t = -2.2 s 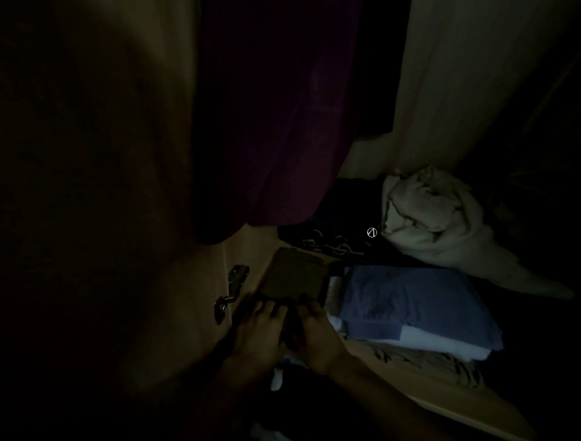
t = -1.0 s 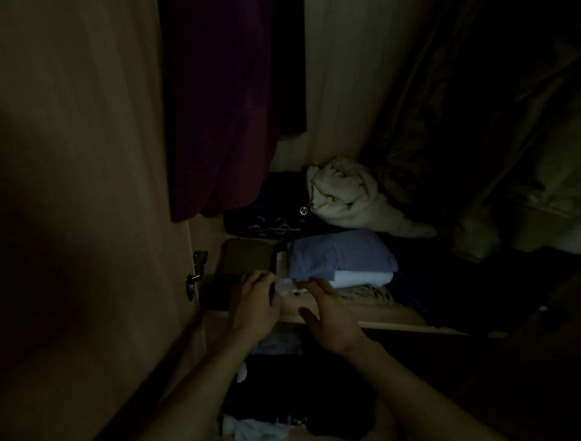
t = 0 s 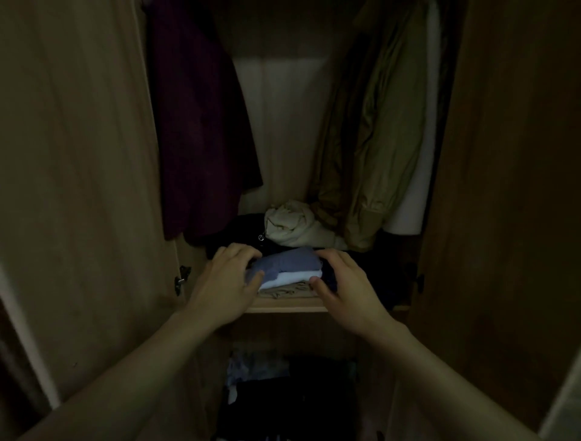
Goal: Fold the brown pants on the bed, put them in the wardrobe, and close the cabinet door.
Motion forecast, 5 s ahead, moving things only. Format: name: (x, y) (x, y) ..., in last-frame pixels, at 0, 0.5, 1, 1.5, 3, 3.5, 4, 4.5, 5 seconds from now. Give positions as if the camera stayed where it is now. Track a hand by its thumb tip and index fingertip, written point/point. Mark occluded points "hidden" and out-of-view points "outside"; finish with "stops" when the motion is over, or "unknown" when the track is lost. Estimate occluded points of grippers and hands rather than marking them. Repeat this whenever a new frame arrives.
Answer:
light wooden wardrobe door: (504, 209) (504, 209) (504, 209) (557, 156) (407, 150) (379, 158) (378, 157) (377, 163) (375, 162)
left hand: (260, 269)/(259, 254) (307, 292)/(306, 271) (488, 296)/(480, 271) outside/(567, 220) (368, 216)/(354, 194) (325, 212)/(315, 189) (318, 202)/(304, 185) (316, 201)/(301, 182) (314, 203)/(299, 182)
right hand: (312, 277)/(315, 249) (361, 318)/(368, 277) outside outside (367, 193)/(384, 140) (329, 202)/(344, 148) (320, 202)/(335, 143) (318, 195)/(328, 142) (315, 193)/(325, 144)

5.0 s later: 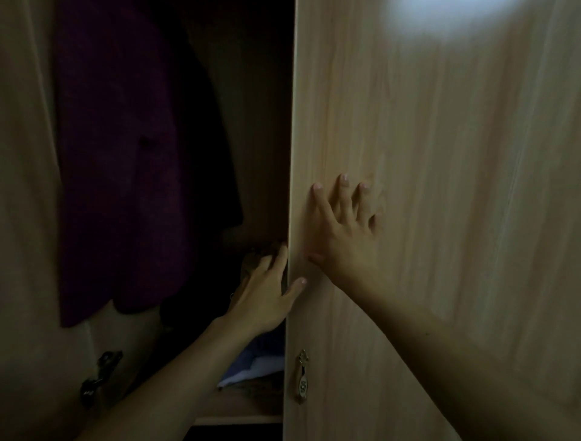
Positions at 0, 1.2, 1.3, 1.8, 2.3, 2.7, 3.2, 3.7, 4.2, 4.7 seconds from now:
light wooden wardrobe door: (27, 227) (27, 227) (27, 227) (27, 227) (27, 227) (27, 227) outside (26, 220) (112, 240) (147, 229)
left hand: (306, 276)/(283, 239) (155, 324)/(132, 275) (84, 331)/(59, 275) unknown
right hand: (307, 256)/(323, 185) (202, 305)/(221, 255) (150, 318)/(173, 257) outside outside unknown

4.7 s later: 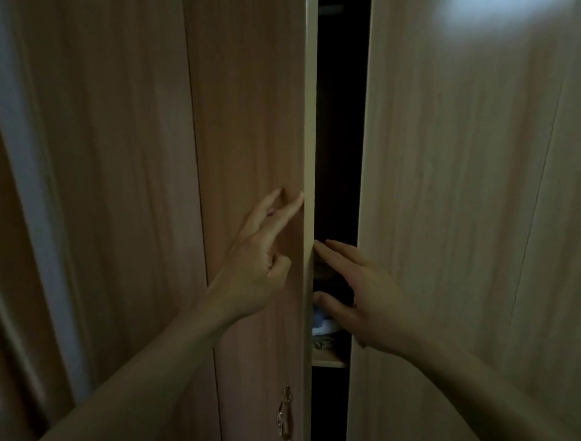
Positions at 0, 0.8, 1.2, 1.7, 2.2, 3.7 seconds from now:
light wooden wardrobe door: (257, 218) (280, 213) (276, 205) (274, 201) (274, 198) (266, 200)
left hand: (281, 252)/(303, 192) (351, 246)/(348, 199) (344, 253)/(349, 201) (347, 263)/(351, 199) (349, 256)/(353, 198) (346, 250)/(348, 199)
right hand: (313, 294)/(314, 235) (352, 278)/(362, 228) (354, 262)/(361, 223) (359, 249)/(362, 218) (359, 237)/(365, 208) (367, 229)/(387, 188)

